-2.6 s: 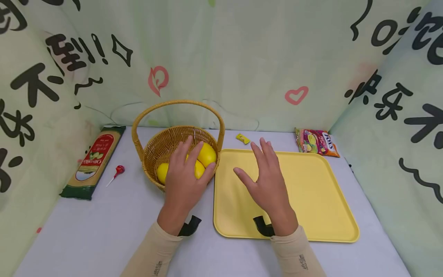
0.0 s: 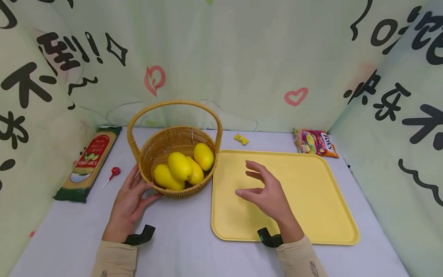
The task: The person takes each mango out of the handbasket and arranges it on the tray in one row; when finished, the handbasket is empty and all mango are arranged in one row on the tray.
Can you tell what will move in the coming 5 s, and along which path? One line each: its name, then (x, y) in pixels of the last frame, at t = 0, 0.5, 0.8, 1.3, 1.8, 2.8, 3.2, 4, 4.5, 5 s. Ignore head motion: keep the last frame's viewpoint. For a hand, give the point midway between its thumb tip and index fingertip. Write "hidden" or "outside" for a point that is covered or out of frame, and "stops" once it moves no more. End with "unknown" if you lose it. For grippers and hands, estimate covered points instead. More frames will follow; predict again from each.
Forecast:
yellow mango: (180, 166) (180, 166) (180, 166) (178, 168) (178, 170) (193, 167) (202, 167) (224, 173) (233, 176) (235, 177)
right hand: (247, 175) (203, 163) (187, 162) (180, 167) (180, 169) (196, 169) (205, 169) (227, 175) (237, 177) (240, 177)

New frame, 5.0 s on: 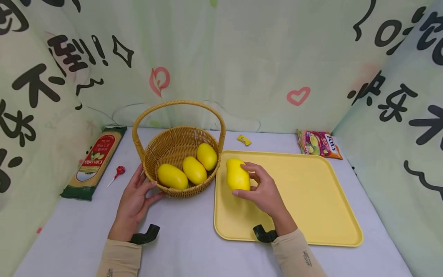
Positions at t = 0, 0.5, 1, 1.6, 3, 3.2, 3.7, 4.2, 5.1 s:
yellow mango: (237, 177) (236, 175) (235, 176) (234, 180) (232, 181) (233, 181) (235, 182) (232, 188) (232, 188)
right hand: (243, 177) (241, 175) (239, 176) (237, 178) (236, 182) (237, 182) (240, 182) (233, 169) (205, 158)

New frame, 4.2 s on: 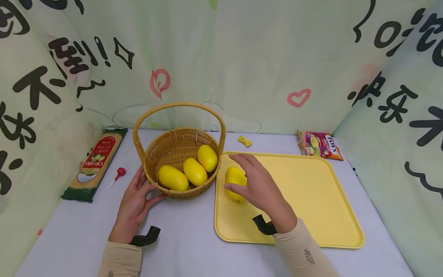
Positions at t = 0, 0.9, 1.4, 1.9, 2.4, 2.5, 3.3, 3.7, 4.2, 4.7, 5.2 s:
yellow mango: (208, 158) (208, 158) (204, 159) (201, 161) (200, 160) (200, 160) (199, 158) (200, 153) (202, 155) (209, 161) (224, 172)
right hand: (234, 171) (206, 159) (206, 159) (210, 164) (208, 166) (207, 166) (205, 161) (204, 159) (205, 161) (212, 167) (227, 176)

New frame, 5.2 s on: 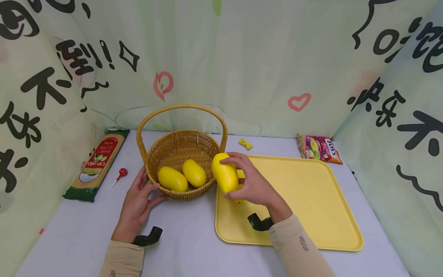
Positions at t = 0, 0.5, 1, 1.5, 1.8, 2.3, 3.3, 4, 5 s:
yellow mango: (225, 173) (241, 181) (255, 181) (261, 181) (264, 180) (265, 182) (261, 185) stops
right hand: (228, 177) (246, 183) (260, 184) (267, 183) (268, 182) (267, 182) (262, 188) stops

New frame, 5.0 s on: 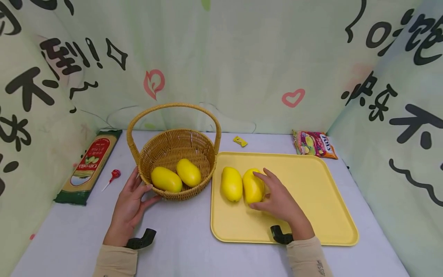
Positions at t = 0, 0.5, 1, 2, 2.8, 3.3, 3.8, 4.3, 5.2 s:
yellow mango: (189, 172) (189, 172) (189, 172) (187, 174) (187, 175) (187, 175) (191, 172) (189, 169) (220, 170)
right hand: (258, 187) (248, 179) (209, 173) (188, 174) (188, 177) (189, 178) (191, 173) (189, 167) (223, 168)

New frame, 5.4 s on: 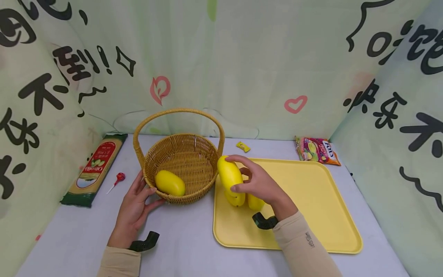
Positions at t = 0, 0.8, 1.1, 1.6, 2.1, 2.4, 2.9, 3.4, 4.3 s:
yellow mango: (230, 175) (251, 186) (261, 190) (274, 191) (280, 191) (281, 190) (281, 189) (280, 190) (278, 193)
right hand: (233, 173) (255, 182) (266, 185) (279, 185) (284, 185) (284, 184) (283, 184) (280, 187) (277, 190)

